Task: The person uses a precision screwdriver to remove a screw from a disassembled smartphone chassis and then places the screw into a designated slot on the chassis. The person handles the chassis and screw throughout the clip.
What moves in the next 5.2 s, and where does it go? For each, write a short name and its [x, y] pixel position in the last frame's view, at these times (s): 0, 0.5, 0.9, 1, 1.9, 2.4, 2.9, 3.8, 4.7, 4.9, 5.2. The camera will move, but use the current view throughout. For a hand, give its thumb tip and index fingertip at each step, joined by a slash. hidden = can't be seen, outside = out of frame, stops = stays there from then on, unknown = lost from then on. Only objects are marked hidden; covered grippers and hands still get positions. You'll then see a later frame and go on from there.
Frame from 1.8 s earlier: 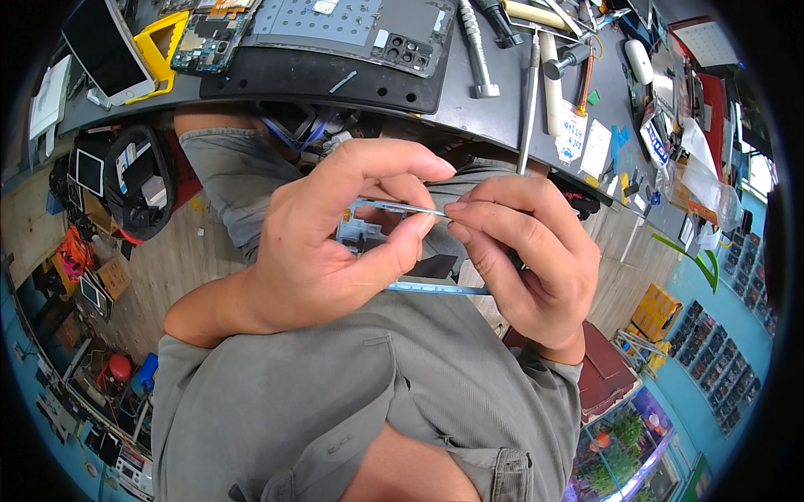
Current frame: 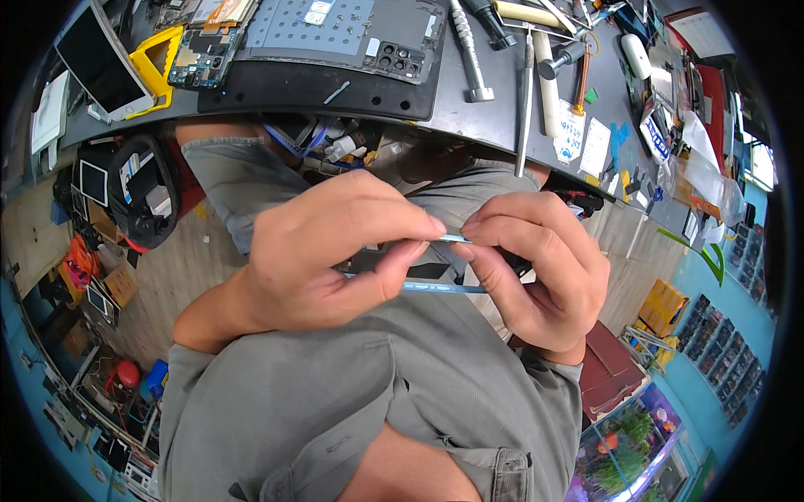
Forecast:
left hand: [400, 234]/[429, 215] [399, 232]/[428, 215] [397, 233]/[425, 219] [399, 234]/[424, 220] [397, 233]/[421, 219] [402, 224]/[418, 206] [401, 223]/[423, 202] [401, 226]/[419, 211] [395, 230]/[426, 186] [393, 231]/[424, 171] [397, 229]/[418, 151]
right hand: [463, 247]/[481, 225] [461, 236]/[471, 222] [459, 240]/[469, 224] [457, 244]/[470, 225] [455, 243]/[468, 223] [454, 228]/[465, 218] [455, 229]/[465, 219] [445, 230]/[462, 218] [445, 233]/[460, 217] [445, 233]/[454, 215] [444, 235]/[446, 208]

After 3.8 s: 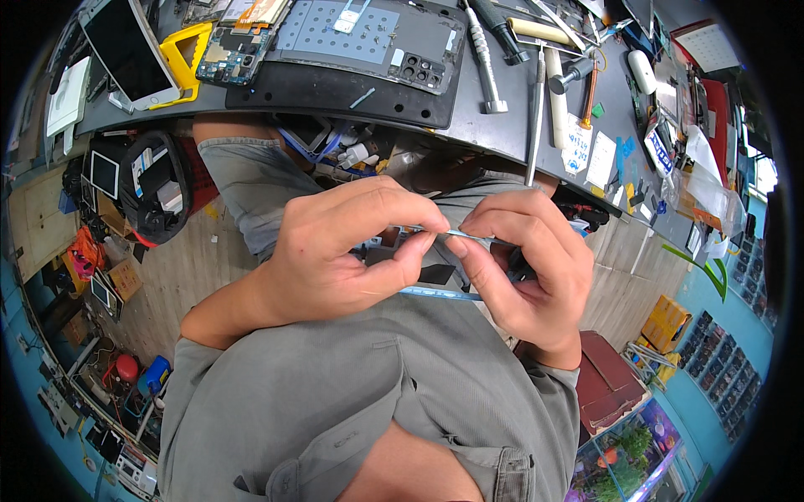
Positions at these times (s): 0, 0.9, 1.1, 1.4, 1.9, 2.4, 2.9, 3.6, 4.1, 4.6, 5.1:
light blue phone chassis frame: [446, 264] [446, 266] [445, 266] [445, 267] [444, 267] [445, 268] [437, 257] [535, 130] [527, 123] [414, 65] [404, 52]
small blue side button strip: [362, 98] [362, 98] [362, 98] [362, 98] [362, 98] [362, 98] [362, 98] [368, 100] [376, 108] [373, 178] [408, 194]
left hand: [416, 236]/[434, 220] [410, 238]/[442, 197] [408, 239]/[441, 183] [412, 238]/[436, 163] [413, 240]/[430, 151] [413, 244]/[429, 151] [406, 228]/[420, 134] [350, 128]/[348, 101] [359, 126]/[351, 108] [359, 180]/[335, 159] [381, 202]/[380, 177]
right hand: [458, 240]/[475, 229] [458, 243]/[473, 228] [457, 243]/[467, 226] [456, 246]/[460, 219] [464, 244]/[454, 227] [465, 244]/[453, 227] [467, 235]/[468, 214] [583, 125]/[583, 104] [570, 111]/[572, 92] [464, 33]/[471, 19] [427, 215]/[428, 180]

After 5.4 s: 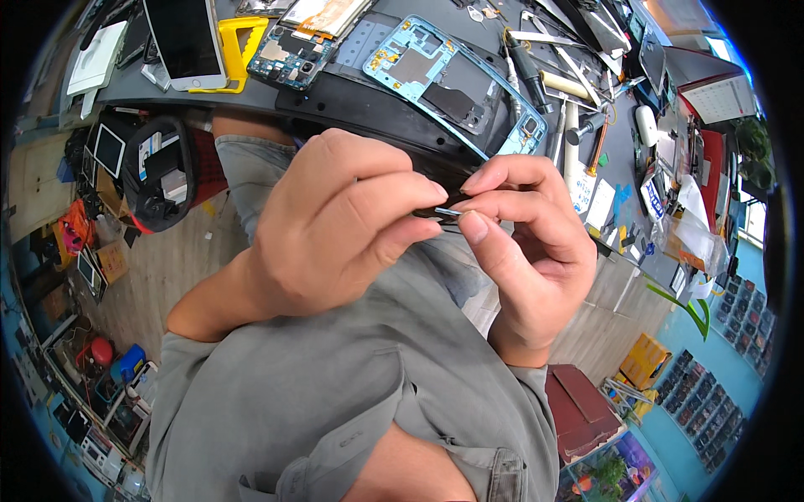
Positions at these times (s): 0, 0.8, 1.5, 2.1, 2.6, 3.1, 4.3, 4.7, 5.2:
small blue side button strip: [447, 212] [441, 221] [440, 219] [446, 223] [447, 225] [445, 226] [446, 227] stops
left hand: [415, 219]/[425, 191] [408, 223]/[417, 213] [407, 220]/[417, 213] [410, 224]/[419, 209] [412, 221]/[421, 210] [411, 223]/[420, 213] stops
right hand: [462, 227]/[467, 206] [456, 241]/[460, 218] [457, 241]/[460, 217] [459, 244]/[459, 218] [461, 237]/[463, 217] [460, 238]/[462, 217] [458, 246]/[457, 220] [458, 247]/[461, 222] [463, 243]/[467, 222]

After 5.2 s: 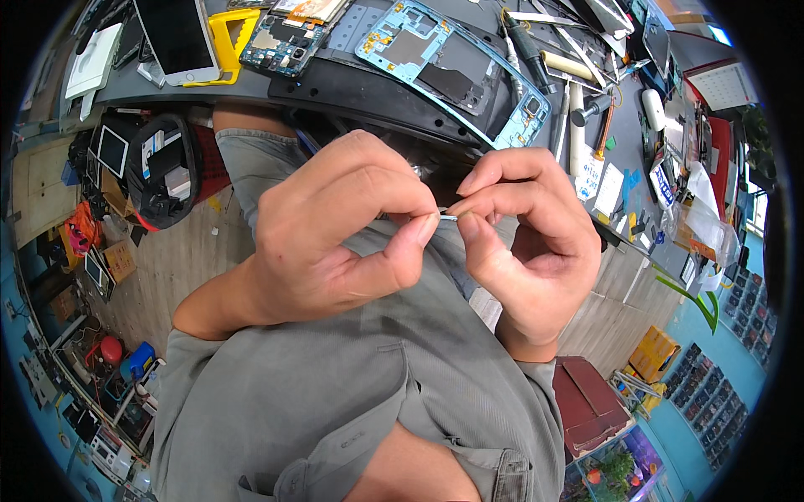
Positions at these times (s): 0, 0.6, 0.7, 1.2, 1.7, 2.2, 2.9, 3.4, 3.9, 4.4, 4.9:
light blue phone chassis frame: [455, 75] [455, 75] [455, 75] [455, 75] [455, 75] [455, 75] [455, 75] [451, 50] [405, 231] [448, 203] [468, 158]
small blue side button strip: [447, 217] [445, 216] [444, 214] [436, 212] [439, 191] [496, 158] hidden hidden [462, 69] [546, 80] [592, 114]
left hand: [406, 216]/[419, 202] [404, 214]/[416, 203] [403, 213]/[415, 203] [403, 211]/[414, 199] [412, 193]/[417, 182] [472, 163]/[479, 143] [417, 12]/[413, 3] outside [323, 136]/[339, 139] [381, 111]/[400, 123] [395, 83]/[417, 81]
right hand: [465, 229]/[468, 206] [463, 227]/[465, 205] [465, 228]/[468, 205] [448, 224]/[454, 201] [493, 201]/[499, 190] [504, 168]/[516, 153] [556, 132]/[568, 126] [583, 131]/[591, 130] [475, 83]/[487, 73] [550, 98]/[563, 89] [587, 133]/[605, 120]

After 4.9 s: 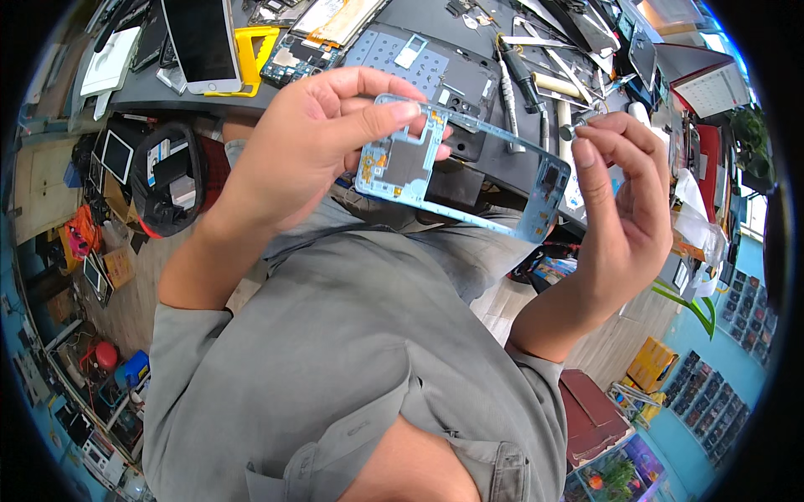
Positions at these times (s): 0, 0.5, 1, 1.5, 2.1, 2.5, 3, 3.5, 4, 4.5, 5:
light blue phone chassis frame: [465, 169] [473, 209] [473, 203] [471, 207] [467, 223] [468, 221] [476, 208] [474, 215] [474, 216] [466, 230] [446, 251]
small blue side button strip: [574, 127] [447, 153] [452, 153] [454, 163] [459, 172] [460, 172] [474, 169] [471, 175] [474, 175] [482, 196] [466, 215]
left hand: [402, 103]/[420, 101] [427, 140]/[454, 147] [429, 139]/[455, 147] [437, 158]/[452, 157] [440, 169]/[455, 165] [443, 175]/[458, 163] [438, 163]/[456, 154] [439, 177]/[453, 162] [438, 164]/[455, 161] [437, 181]/[452, 176] [421, 202]/[438, 203]
right hand: [570, 144]/[586, 132] [467, 175]/[477, 154] [471, 175]/[477, 157] [462, 181]/[474, 162] [466, 186]/[475, 162] [464, 189]/[475, 169] [492, 188]/[498, 172] [488, 194]/[492, 165] [490, 204]/[492, 171] [490, 212]/[501, 183] [482, 225]/[485, 211]

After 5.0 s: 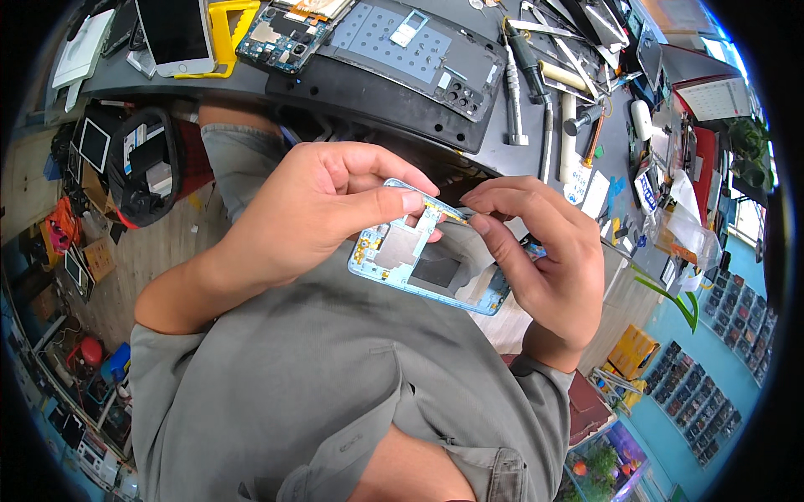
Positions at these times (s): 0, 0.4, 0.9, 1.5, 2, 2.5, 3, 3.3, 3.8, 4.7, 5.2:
light blue phone chassis frame: [440, 248] [414, 262] stops
small blue side button strip: [464, 212] [437, 230] [445, 162] [453, 72] [449, 73] [445, 71] [460, 78] [442, 198] [422, 219] [416, 224] [415, 222]
left hand: [415, 197]/[433, 197] [397, 216]/[414, 209] [398, 225]/[415, 218] [404, 219]/[419, 217] [405, 226]/[420, 219] [402, 226]/[418, 219] [398, 222]/[417, 216] [399, 218]/[418, 212] [401, 215]/[417, 209] [399, 223]/[415, 218] [397, 223]/[416, 217]
right hand: [480, 223]/[485, 209] [456, 242]/[457, 229] [449, 248]/[455, 235] [473, 88]/[486, 75] [469, 80]/[484, 73] [463, 81]/[472, 68] [480, 91]/[486, 78] [465, 207]/[470, 193] [447, 235]/[451, 212] [431, 234]/[439, 188] [436, 232]/[441, 186]

